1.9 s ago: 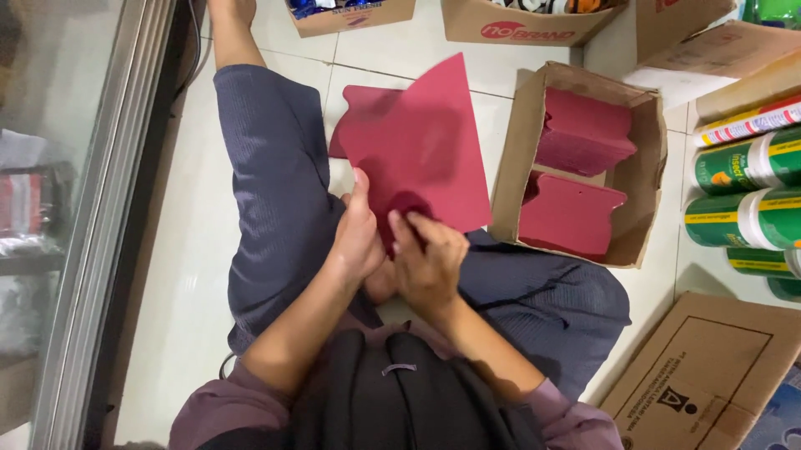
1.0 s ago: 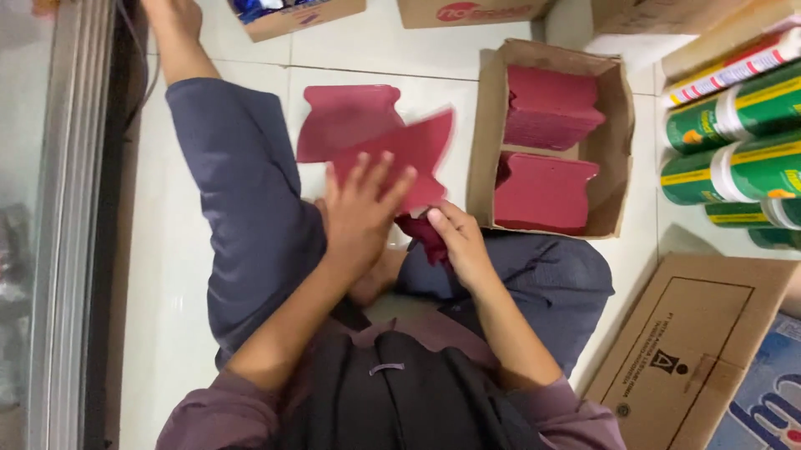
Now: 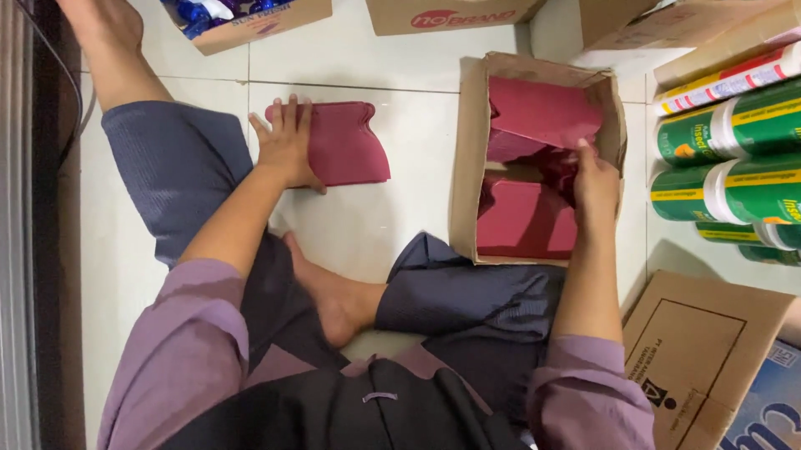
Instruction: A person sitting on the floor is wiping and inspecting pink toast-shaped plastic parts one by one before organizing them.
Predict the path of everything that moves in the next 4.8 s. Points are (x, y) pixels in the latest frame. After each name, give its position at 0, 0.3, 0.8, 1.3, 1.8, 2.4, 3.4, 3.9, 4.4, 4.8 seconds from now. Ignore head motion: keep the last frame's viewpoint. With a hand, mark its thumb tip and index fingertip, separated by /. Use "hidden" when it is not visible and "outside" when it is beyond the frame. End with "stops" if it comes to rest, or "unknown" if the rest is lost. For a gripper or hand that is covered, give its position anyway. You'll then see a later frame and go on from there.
dark red wiping cloth: (558, 167) (583, 156) (572, 162) (558, 169) (542, 178) (417, 149) (446, 149) (285, 253) (298, 266) (305, 279)
pink toast-shaped plastic part: (330, 144) (330, 144) (330, 144) (330, 137) (325, 164) (359, 250) (347, 261) (324, 207) (319, 201) (300, 186)
left hand: (318, 189)/(307, 103) (320, 186)/(305, 100) (320, 184)/(306, 96) (316, 156)/(300, 103) (305, 176)/(297, 151) (307, 235)/(301, 223) (281, 249)/(289, 226) (254, 224)/(300, 216) (257, 219)/(281, 193) (235, 213)/(263, 186)
right hand: (581, 141)/(579, 161) (563, 147)/(600, 154) (563, 152)/(568, 139) (535, 146)/(541, 126) (572, 153)/(554, 136) (405, 176)/(401, 146) (448, 155)/(448, 133) (281, 295)/(262, 263) (298, 301)/(275, 273) (307, 310)/(285, 288)

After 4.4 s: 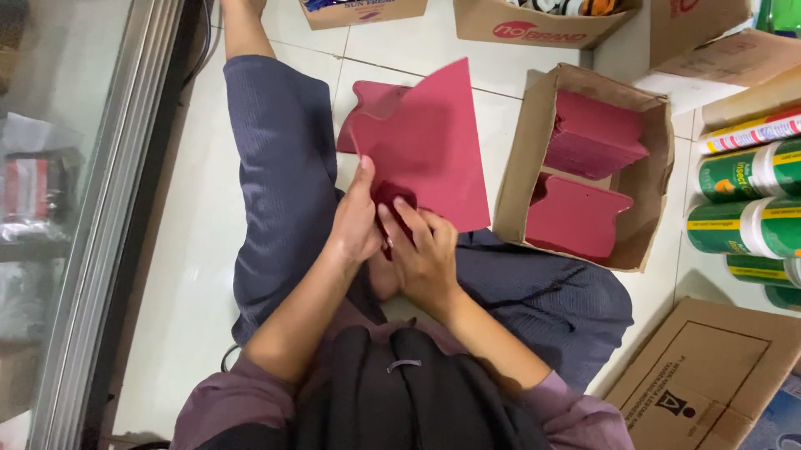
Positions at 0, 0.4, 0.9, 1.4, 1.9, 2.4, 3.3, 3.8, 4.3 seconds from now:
dark red wiping cloth: (397, 204) (398, 217) (470, 235) (447, 221) (419, 204) (574, 157) (403, 202) (429, 211) (454, 206)
pink toast-shaped plastic part: (421, 155) (412, 137) (425, 162) (447, 196) (449, 192) (442, 208) (434, 183) (426, 155) (400, 144)
left hand: (362, 165)/(379, 152) (348, 155)/(368, 141) (402, 192)/(398, 179) (381, 194)/(395, 171) (400, 187)/(373, 177) (387, 200)/(389, 181) (371, 181)/(353, 190) (368, 151)/(394, 154) (339, 147)/(377, 152)
right hand: (390, 233)/(377, 206) (394, 245)/(380, 222) (494, 207)/(469, 209) (493, 220)/(489, 202) (399, 237)/(402, 208) (583, 162)/(596, 141) (399, 231)/(396, 203) (420, 237)/(418, 212) (444, 228)/(439, 208)

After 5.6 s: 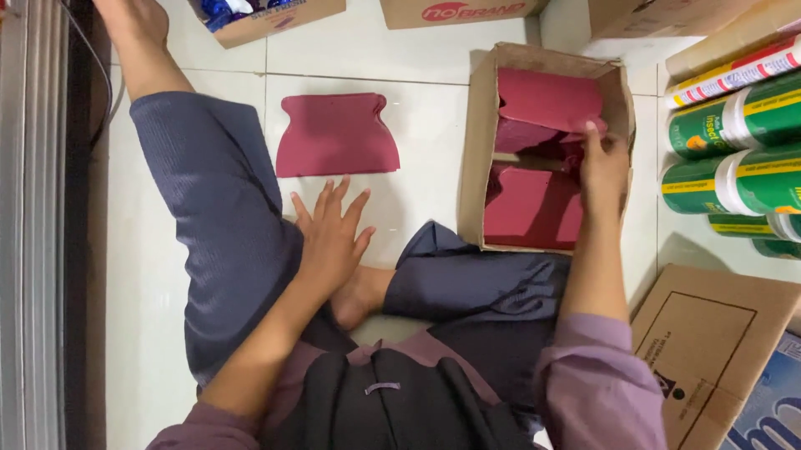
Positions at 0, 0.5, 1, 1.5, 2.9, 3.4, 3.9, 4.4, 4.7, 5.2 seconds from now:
dark red wiping cloth: (569, 153) (567, 154) (571, 156) (602, 153) (435, 148) (384, 99) (294, 155) (298, 171) (391, 154) (348, 195)
pink toast-shaped plastic part: (551, 100) (549, 95) (547, 96) (532, 93) stops
pink toast-shaped plastic part: (335, 135) (335, 135) (335, 135) (335, 135) (372, 172) (358, 206) (359, 172) (366, 181) (336, 176) (308, 157)
left hand: (371, 226)/(366, 193) (370, 222)/(366, 189) (343, 145)/(338, 110) (326, 134)/(308, 91) (328, 172)/(325, 154) (306, 209)/(322, 181) (272, 196)/(307, 170) (275, 201)/(309, 181) (278, 194)/(297, 177) (240, 181)/(293, 166)
right hand: (586, 124)/(601, 134) (576, 119)/(595, 138) (592, 122)/(598, 131) (633, 127)/(631, 126) (442, 133)/(446, 108) (376, 142)/(362, 100) (305, 218)/(281, 186) (295, 225)/(274, 189) (374, 183)/(378, 138) (334, 233)/(327, 194)

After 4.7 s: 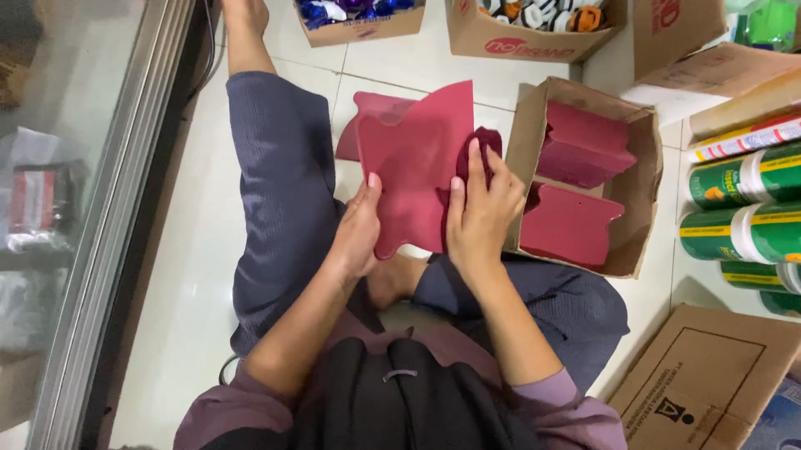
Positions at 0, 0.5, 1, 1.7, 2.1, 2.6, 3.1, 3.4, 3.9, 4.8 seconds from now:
dark red wiping cloth: (477, 155) (438, 183) (481, 189) (435, 192) (406, 195) (415, 166) (469, 141) (383, 187) (388, 216) (459, 208)
pink toast-shaped plastic part: (416, 171) (404, 149) (373, 139) (420, 191) (440, 193) (437, 212) (435, 217) (434, 200) (421, 176) (409, 163)
left hand: (367, 178)/(379, 169) (346, 159)/(387, 155) (337, 168)/(340, 155) (374, 184)/(376, 188) (382, 203)/(407, 223) (400, 203)/(412, 206) (408, 206)/(365, 203) (355, 194)/(399, 189) (361, 185)/(379, 201) (340, 155)/(387, 158)
right hand: (456, 178)/(470, 140) (420, 213)/(419, 179) (473, 206)/(470, 181) (463, 211)/(474, 196) (399, 231)/(409, 197) (405, 207)/(397, 171) (446, 177)/(448, 139) (382, 224)/(366, 205) (384, 247)/(373, 227) (444, 229)/(443, 200)

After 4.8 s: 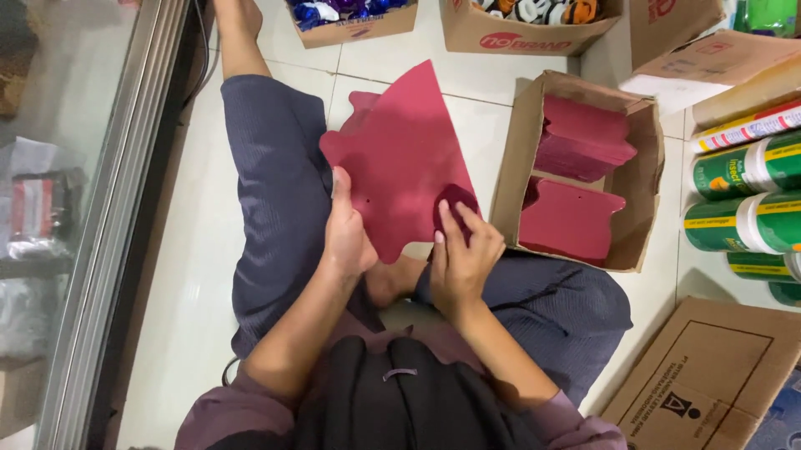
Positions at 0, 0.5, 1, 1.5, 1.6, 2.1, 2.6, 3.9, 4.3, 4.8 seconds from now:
dark red wiping cloth: (454, 207) (486, 204) (537, 190) (574, 180) (576, 175) (599, 166) (587, 170) (514, 161) (386, 206) (403, 224)
pink toast-shaped plastic part: (403, 162) (388, 152) (538, 164) (601, 137) (602, 129) (602, 123) (596, 130) stops
pink toast-shaped plastic part: (362, 104) (362, 104) (362, 104) (362, 104) (362, 104) (362, 104) (431, 117) (413, 219) (421, 182) (429, 168)
left hand: (333, 156)/(381, 158) (348, 157)/(357, 160) (529, 261)/(521, 195) (409, 178)/(401, 126) (396, 173)/(387, 110) (387, 172)/(375, 92) (389, 161)/(397, 148) (366, 220)/(376, 191) (355, 197)/(379, 172) (380, 191)/(394, 172)
right hand: (439, 229)/(438, 200) (480, 222)/(477, 199) (490, 227)/(503, 215) (601, 151)/(582, 163) (597, 152)/(587, 171) (591, 163)/(614, 142) (602, 164)/(607, 152) (519, 169)/(524, 141) (377, 244)/(367, 219) (388, 255)/(382, 228)

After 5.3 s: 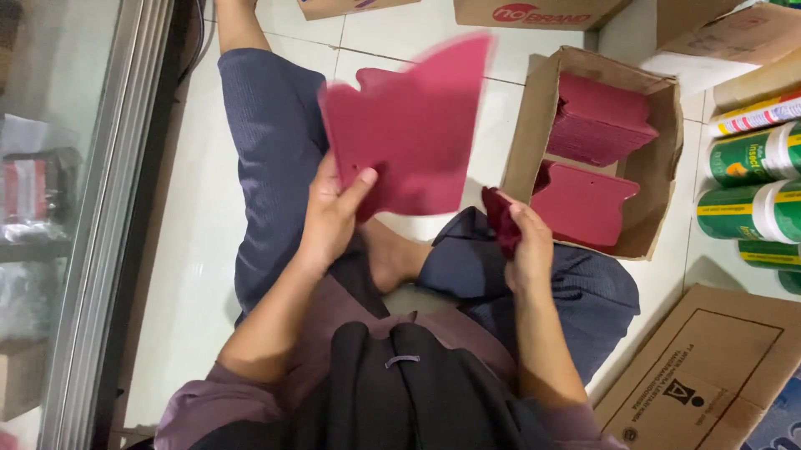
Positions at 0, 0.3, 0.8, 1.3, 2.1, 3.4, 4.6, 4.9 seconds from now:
dark red wiping cloth: (501, 217) (506, 212) (518, 200) (547, 130) (462, 173) hidden hidden (617, 200)
pink toast-shaped plastic part: (407, 135) (457, 208) (431, 184) (437, 218) (423, 165) (567, 169) (572, 200) (572, 200)
left hand: (378, 173)/(371, 141) (407, 215)/(429, 212) (391, 172)/(373, 166) (371, 194)/(354, 184) (382, 163)/(388, 158) (550, 242)/(552, 191) (390, 141)/(382, 77) (393, 121)/(381, 69)
right hand: (515, 209)/(503, 197) (506, 230)/(496, 212) (505, 207)/(517, 192) (548, 141)/(553, 109) (439, 204)/(439, 170) (671, 214)/(660, 184) (597, 199)/(602, 166) (605, 200)/(619, 181)

